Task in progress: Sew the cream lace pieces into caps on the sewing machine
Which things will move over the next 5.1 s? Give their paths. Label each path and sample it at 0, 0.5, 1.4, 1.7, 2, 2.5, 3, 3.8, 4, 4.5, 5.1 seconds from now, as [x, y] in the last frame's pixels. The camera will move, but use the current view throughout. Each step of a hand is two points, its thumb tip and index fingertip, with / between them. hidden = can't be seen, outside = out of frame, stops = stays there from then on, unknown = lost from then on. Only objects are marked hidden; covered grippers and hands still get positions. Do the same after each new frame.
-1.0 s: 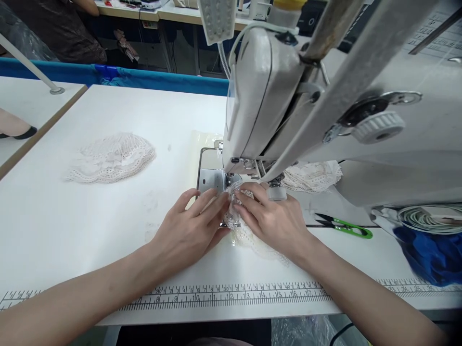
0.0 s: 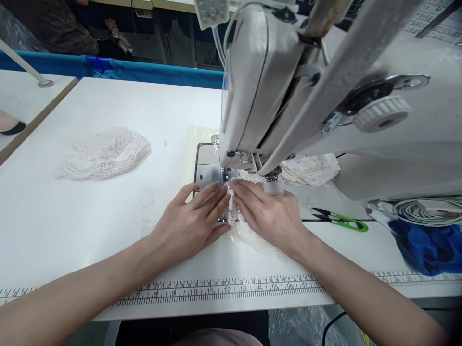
cream lace cap piece: [241, 212] [240, 209] [239, 205] [237, 204] [238, 199] [239, 189] [234, 193] [235, 194] [235, 192] stops
left hand: [230, 218]/[231, 196] [229, 216]/[229, 193] [229, 214]/[230, 191] [228, 213]/[230, 190] [228, 212]/[230, 190] [227, 188]/[230, 188] [222, 199]/[224, 200] [226, 222]/[229, 198] [226, 216]/[229, 194] [229, 221]/[228, 200] [226, 215]/[226, 195]
right hand: [241, 196]/[233, 185] [235, 193]/[236, 185] [237, 192]/[237, 183] [238, 191]/[236, 181] [235, 205]/[237, 195] [241, 195]/[237, 189] [237, 202]/[234, 200] [243, 202]/[238, 207] [244, 198]/[237, 202] [232, 206]/[229, 193] [233, 205]/[229, 193]

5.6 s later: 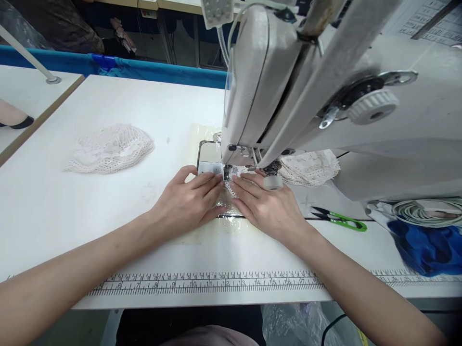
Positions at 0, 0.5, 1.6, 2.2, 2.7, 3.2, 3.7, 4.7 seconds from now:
cream lace cap piece: [235, 185] [234, 184] [207, 179] [209, 180] [209, 179] [208, 181] stops
left hand: [227, 203]/[228, 185] [226, 201]/[226, 184] [222, 195]/[226, 179] [226, 212]/[228, 186] [227, 211]/[230, 187] [215, 205]/[221, 200] [224, 203]/[222, 189] [214, 208]/[226, 195]
right hand: [234, 196]/[231, 183] [234, 193]/[232, 180] [240, 204]/[222, 197] [245, 196]/[231, 193] [245, 197]/[231, 192] [243, 193]/[230, 192] [234, 187]/[228, 190] [233, 209]/[225, 200]

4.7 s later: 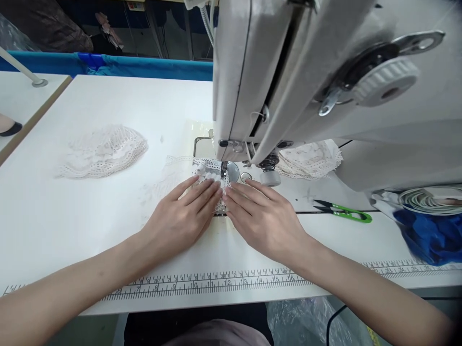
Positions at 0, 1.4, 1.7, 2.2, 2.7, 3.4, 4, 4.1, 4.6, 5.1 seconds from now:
cream lace cap piece: [205, 183] [202, 176] [203, 173] [202, 168] [197, 158] [155, 253] [93, 148] [101, 148] [107, 149] [101, 151]
left hand: [212, 208]/[225, 193] [215, 201]/[225, 186] [216, 207]/[227, 193] [218, 202]/[227, 187] [217, 194]/[220, 173] [156, 210]/[171, 211] [51, 122]/[70, 133] [71, 125]/[81, 132] [72, 134]/[80, 127] [97, 175]/[92, 142]
right hand: [233, 207]/[224, 198] [230, 199]/[226, 187] [232, 197]/[226, 188] [230, 194]/[224, 182] [236, 188]/[234, 175] [174, 225]/[183, 217] [105, 129]/[114, 137] [116, 128]/[121, 135] [132, 130]/[130, 134] [130, 161]/[124, 150]

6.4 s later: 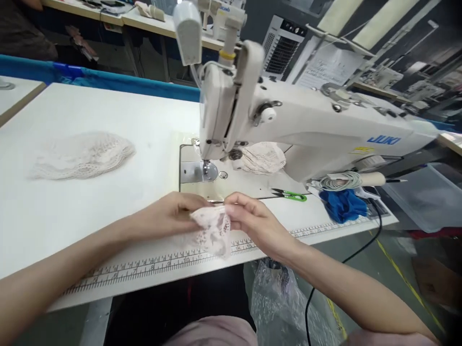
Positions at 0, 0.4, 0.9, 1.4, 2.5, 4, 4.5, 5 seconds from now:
cream lace cap piece: [214, 229] [178, 224] [178, 222] [181, 226] [197, 215] [195, 217] stops
left hand: [210, 224]/[217, 211] [204, 197]/[189, 205] [196, 178]/[194, 190] [193, 182]/[191, 185] [201, 189]/[202, 190] [202, 193]/[200, 193] stops
right hand: [224, 209]/[224, 216] [210, 250]/[215, 253] [208, 208]/[206, 196] [200, 218]/[194, 203] [208, 187]/[210, 192] [211, 195]/[206, 191] [211, 195]/[208, 191] [210, 198]/[207, 192]

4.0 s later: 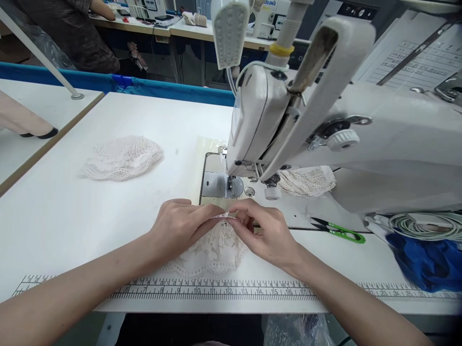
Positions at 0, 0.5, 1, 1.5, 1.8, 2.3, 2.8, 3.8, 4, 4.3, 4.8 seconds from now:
cream lace cap piece: [211, 245] [211, 247] [210, 248] [211, 251] [210, 251] [211, 248] [211, 252] [227, 233] [228, 224] [230, 219] [230, 212]
left hand: [222, 215]/[220, 214] [222, 216]/[219, 215] [221, 217]/[221, 216] [221, 218]/[223, 217] [224, 220]/[218, 219] [225, 227]/[216, 224] [218, 224]/[225, 225] [228, 229]/[229, 210] [229, 223]/[234, 206] [230, 222]/[233, 200] [233, 217]/[234, 195]
right hand: [232, 219]/[228, 214] [233, 220]/[229, 215] [231, 224]/[228, 216] [231, 226]/[230, 219] [231, 227]/[229, 221] [236, 225]/[235, 229] [236, 240]/[240, 246] [243, 193]/[246, 194] [244, 200]/[243, 194] [238, 206]/[239, 193] [239, 201]/[240, 189]

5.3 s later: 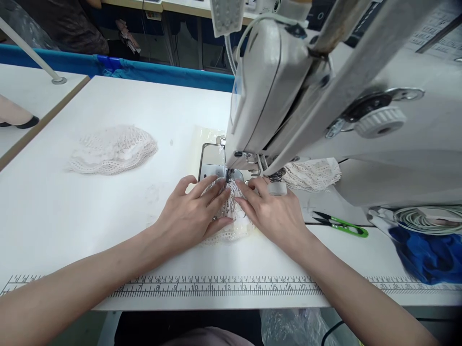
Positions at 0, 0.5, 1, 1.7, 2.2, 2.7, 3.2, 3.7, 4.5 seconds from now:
cream lace cap piece: [231, 208] [230, 205] [227, 200] [235, 187] [231, 198] [227, 199] [232, 194] [231, 191] [227, 188]
left hand: [233, 214]/[232, 191] [231, 209]/[230, 187] [224, 239]/[211, 226] [223, 198]/[220, 201] [227, 213]/[213, 218] [214, 217]/[232, 210] [218, 205]/[233, 196] [219, 199]/[232, 192] [227, 198]/[226, 196]
right hand: [238, 195]/[240, 183] [239, 193]/[238, 178] [243, 227]/[240, 223] [252, 190]/[249, 200] [241, 208]/[237, 207] [240, 217]/[235, 221] [240, 205]/[234, 209] [240, 199]/[232, 200] [235, 192]/[229, 193]

